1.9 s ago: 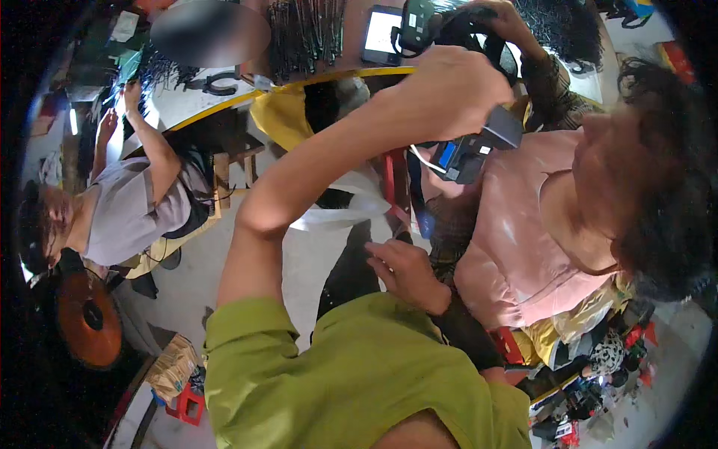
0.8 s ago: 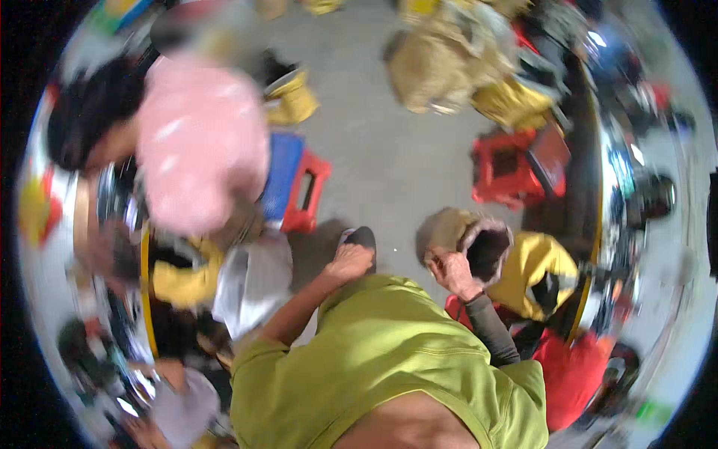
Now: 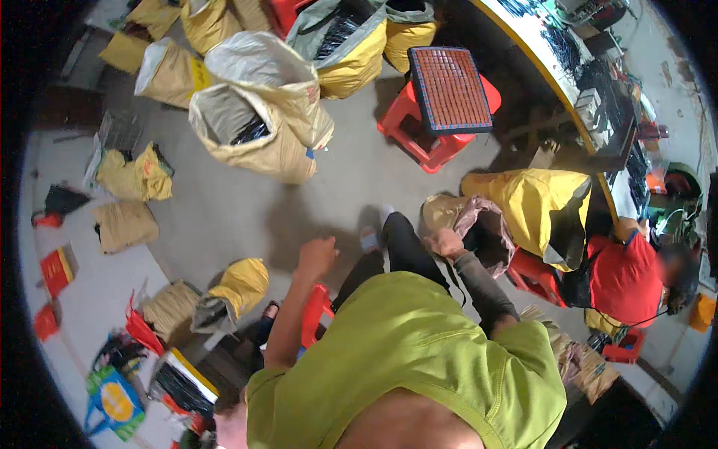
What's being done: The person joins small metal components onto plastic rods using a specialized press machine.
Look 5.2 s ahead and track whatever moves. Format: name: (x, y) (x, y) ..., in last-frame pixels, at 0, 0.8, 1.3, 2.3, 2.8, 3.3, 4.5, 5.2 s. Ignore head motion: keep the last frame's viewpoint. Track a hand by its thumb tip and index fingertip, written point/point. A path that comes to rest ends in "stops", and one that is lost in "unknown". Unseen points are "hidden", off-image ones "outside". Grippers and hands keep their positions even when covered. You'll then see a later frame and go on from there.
beaded seat cushion: (450, 90) (450, 90) (465, 65) (484, 75) hidden hidden hidden hidden
left hand: (337, 256)/(329, 249) (402, 55)/(404, 53) (482, 12)/(497, 10) (483, 11)/(490, 10) (485, 11)/(493, 8) outside (472, 46)/(471, 43) (469, 44)/(463, 43)
right hand: (425, 239)/(431, 235) (425, 133)/(443, 134) (442, 76)/(473, 92) (444, 83)/(471, 93) (531, 169)/(536, 162) (501, 158)/(504, 150) (501, 74)/(504, 72) (500, 67)/(499, 70)

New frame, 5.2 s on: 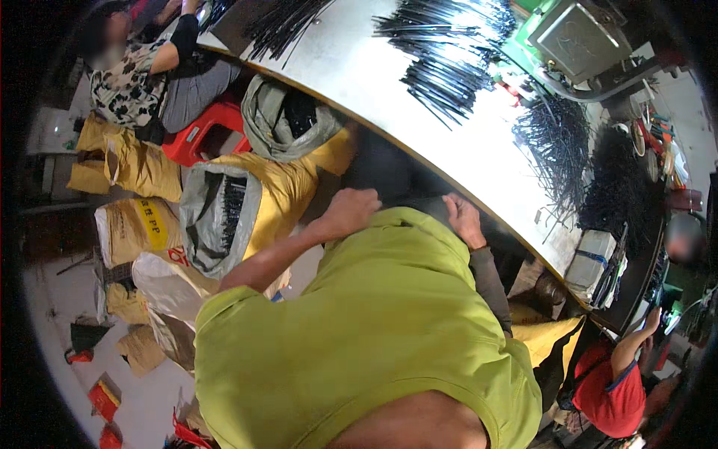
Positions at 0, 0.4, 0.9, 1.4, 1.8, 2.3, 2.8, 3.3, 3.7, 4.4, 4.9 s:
black hinged rod: hidden hidden (544, 84) (544, 84) (541, 91) (540, 87) (522, 73) (536, 138) (513, 104) (491, 93) (490, 94)
left hand: (379, 206)/(371, 206) (381, 203)/(369, 199) (379, 205)/(368, 201) (459, 57)/(469, 52) (508, 62)/(507, 56) (511, 61)/(492, 59) (483, 54)/(484, 62) (503, 82)/(502, 92) (498, 69)/(499, 81) (520, 88)/(519, 84) (518, 87)/(526, 79)
right hand: (447, 199)/(448, 198) (444, 197)/(444, 195) (441, 206)/(447, 200) (550, 155)/(550, 141) (549, 103)/(548, 103) (552, 108)/(552, 107) (543, 121)/(534, 119) (617, 171)/(619, 165) (537, 121)/(534, 104) (528, 96)/(522, 97) (530, 94)/(522, 93)

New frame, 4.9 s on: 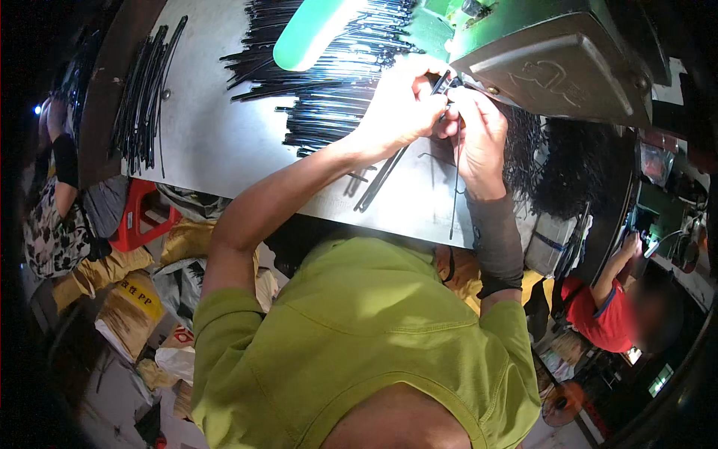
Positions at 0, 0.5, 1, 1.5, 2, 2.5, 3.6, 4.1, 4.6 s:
black hinged rod: (401, 148) (397, 144) (390, 139) (414, 138) (413, 147) hidden hidden hidden hidden
thin black metal wire: (457, 180) (454, 170) (442, 145) (431, 174) (420, 189) hidden hidden hidden hidden
black hinged rod: hidden hidden hidden hidden hidden hidden (428, 84) (430, 83) (442, 79)
left hand: (441, 101)/(451, 81) (444, 99)/(452, 78) (442, 93)/(448, 86) (455, 88)/(452, 79) (459, 87)/(455, 81) (242, 111)/(235, 98) (403, 106)/(426, 78) (409, 98)/(436, 73) (420, 94)/(441, 76)
right hand: (458, 97)/(447, 94) (461, 92)/(452, 92) (455, 104)/(442, 128) (448, 111)/(433, 137) (456, 104)/(432, 135) (459, 176)/(459, 166) (437, 110)/(434, 100) (440, 107)/(440, 99) (452, 97)/(451, 90)

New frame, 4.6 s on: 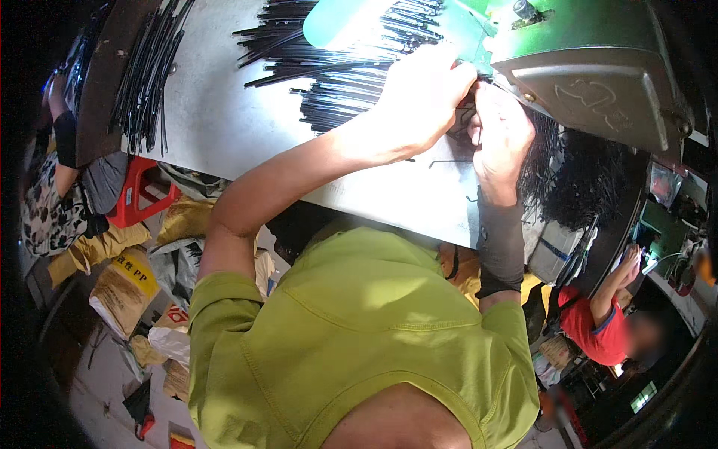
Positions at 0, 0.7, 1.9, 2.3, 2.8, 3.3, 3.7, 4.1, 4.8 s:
black hinged rod: (471, 76) (410, 89) (379, 89) (374, 86) (375, 82) (374, 90) (437, 95) (443, 108) (482, 88)
short black metal link: hidden hidden (475, 125) (485, 120) (487, 116) (485, 118) (455, 115) (454, 120) hidden
left hand: (446, 89)/(470, 72) (414, 104)/(429, 84) (436, 89)/(458, 67) (446, 89)/(470, 64) (449, 92)/(470, 67) (451, 106)/(463, 78) (424, 114)/(418, 126) (413, 128)/(425, 107) (430, 61)/(444, 62)
right hand: (478, 95)/(476, 88) (465, 100)/(449, 96) (462, 112)/(459, 109) (472, 105)/(466, 103) (475, 103)/(467, 102) (477, 104)/(467, 103) (463, 109)/(448, 94) (481, 108)/(457, 98) (528, 120)/(509, 106)

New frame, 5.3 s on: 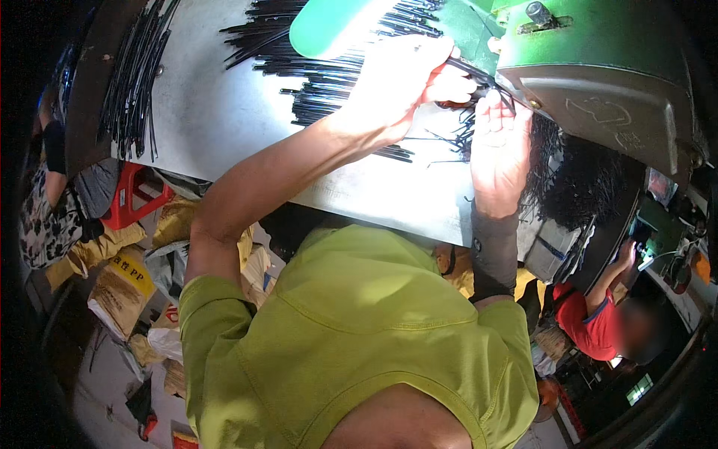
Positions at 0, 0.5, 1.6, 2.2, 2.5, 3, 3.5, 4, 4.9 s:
black hinged rod: (482, 79) (477, 67) (476, 69) (484, 98) (465, 150) (403, 161) (397, 152) (397, 158) (418, 132)
left hand: (447, 52)/(452, 56) (452, 44)/(456, 53) (446, 53)/(455, 49) (425, 41)/(436, 51) (447, 105)/(450, 106) (417, 94)/(424, 106) (427, 102)/(423, 106) (430, 115)/(433, 115) (463, 96)/(458, 100)
right hand: (532, 115)/(514, 95) (529, 110)/(514, 92) (530, 111)/(516, 88) (516, 163)/(498, 157) (602, 211)/(609, 205) (598, 200)/(605, 195) (597, 175)/(604, 171) (592, 188)/(599, 182) (477, 102)/(471, 101)

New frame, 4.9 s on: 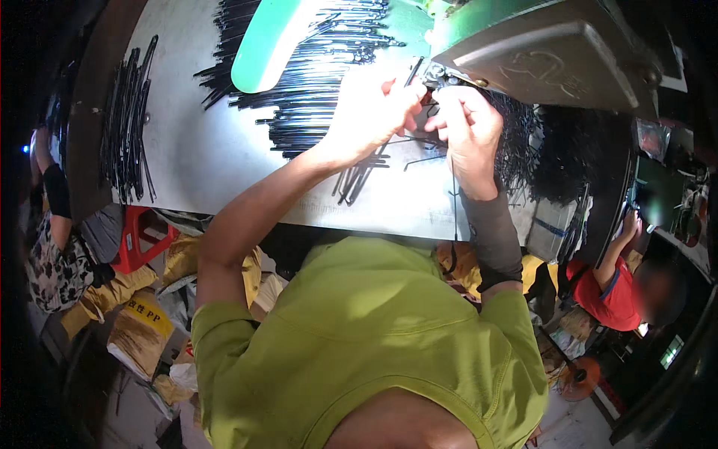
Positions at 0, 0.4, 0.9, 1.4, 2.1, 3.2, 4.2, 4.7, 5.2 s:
black hinged rod: (384, 135) (381, 131) (380, 127) (387, 139) (388, 140) (158, 127) stops
thin black metal wire: (454, 185) (456, 176) (457, 173) (401, 186) (416, 181) hidden hidden hidden hidden
black hinged rod: hidden hidden hidden hidden hidden (361, 158) (406, 81) (411, 76) (426, 75)
left hand: (424, 93)/(421, 98) (419, 91)/(423, 72) (427, 89)/(434, 71) (427, 92)/(430, 78) (445, 83)/(437, 86) (354, 174)/(357, 165) (388, 105)/(405, 76) (392, 92)/(411, 72) (411, 99)/(425, 61)
right hand: (441, 96)/(436, 97) (447, 89)/(438, 87) (456, 88)/(444, 88) (414, 131)/(400, 159) (426, 124)/(407, 151) (439, 134)/(438, 128) (430, 124)/(426, 118) (429, 99)/(430, 93) (444, 95)/(440, 89)

